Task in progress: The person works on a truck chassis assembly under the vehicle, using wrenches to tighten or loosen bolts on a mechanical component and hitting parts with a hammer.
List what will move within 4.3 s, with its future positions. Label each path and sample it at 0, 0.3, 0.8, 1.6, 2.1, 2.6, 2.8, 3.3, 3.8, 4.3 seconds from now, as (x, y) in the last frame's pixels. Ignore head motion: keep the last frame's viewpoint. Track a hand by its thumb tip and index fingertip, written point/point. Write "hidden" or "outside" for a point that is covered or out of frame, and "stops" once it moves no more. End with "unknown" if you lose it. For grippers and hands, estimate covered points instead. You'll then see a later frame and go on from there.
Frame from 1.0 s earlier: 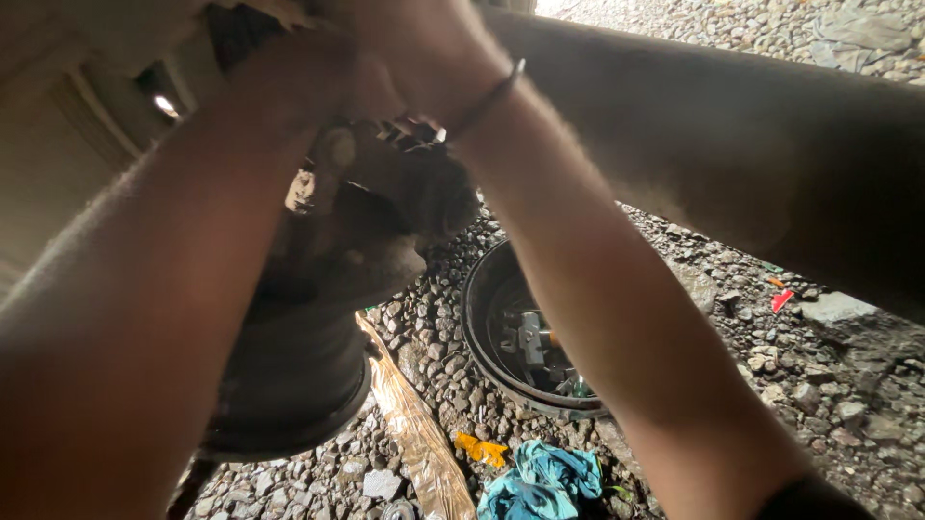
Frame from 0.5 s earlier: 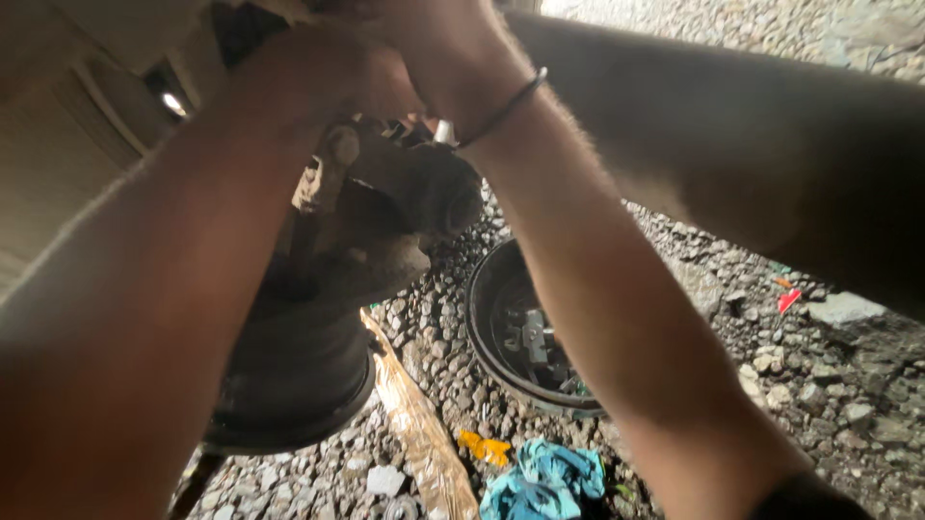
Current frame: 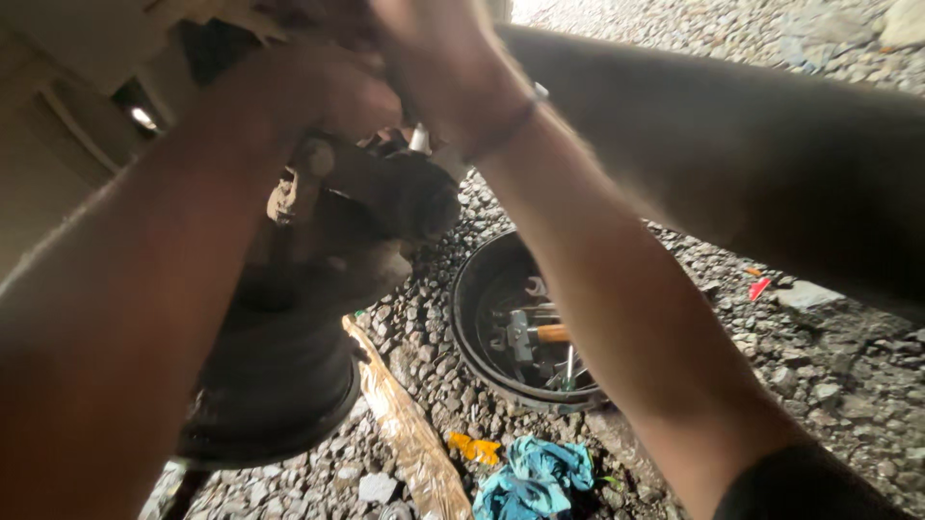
long silver ring wrench: (421, 133) (429, 120) (425, 71) (449, 128) (528, 115) (516, 133) (519, 132) (499, 158) (486, 195) (534, 191)
left hand: (375, 123)/(373, 115) (384, 127)/(384, 108) (393, 131)/(393, 112) (404, 146)/(392, 126) (413, 139)/(429, 126) (406, 121)/(423, 112) (404, 119)/(428, 109) (404, 101)/(420, 101) (127, 16)/(112, 20) (116, 286)/(69, 270)
right hand: (338, 2)/(337, 19) (447, 30)/(449, 74) (438, 21)/(435, 54) (467, 63)/(468, 62) (638, 69)/(611, 154) (639, 40)/(592, 110) (533, 97)/(508, 101) (440, 160)/(425, 142) (415, 174)/(400, 148) (463, 153)/(458, 131)

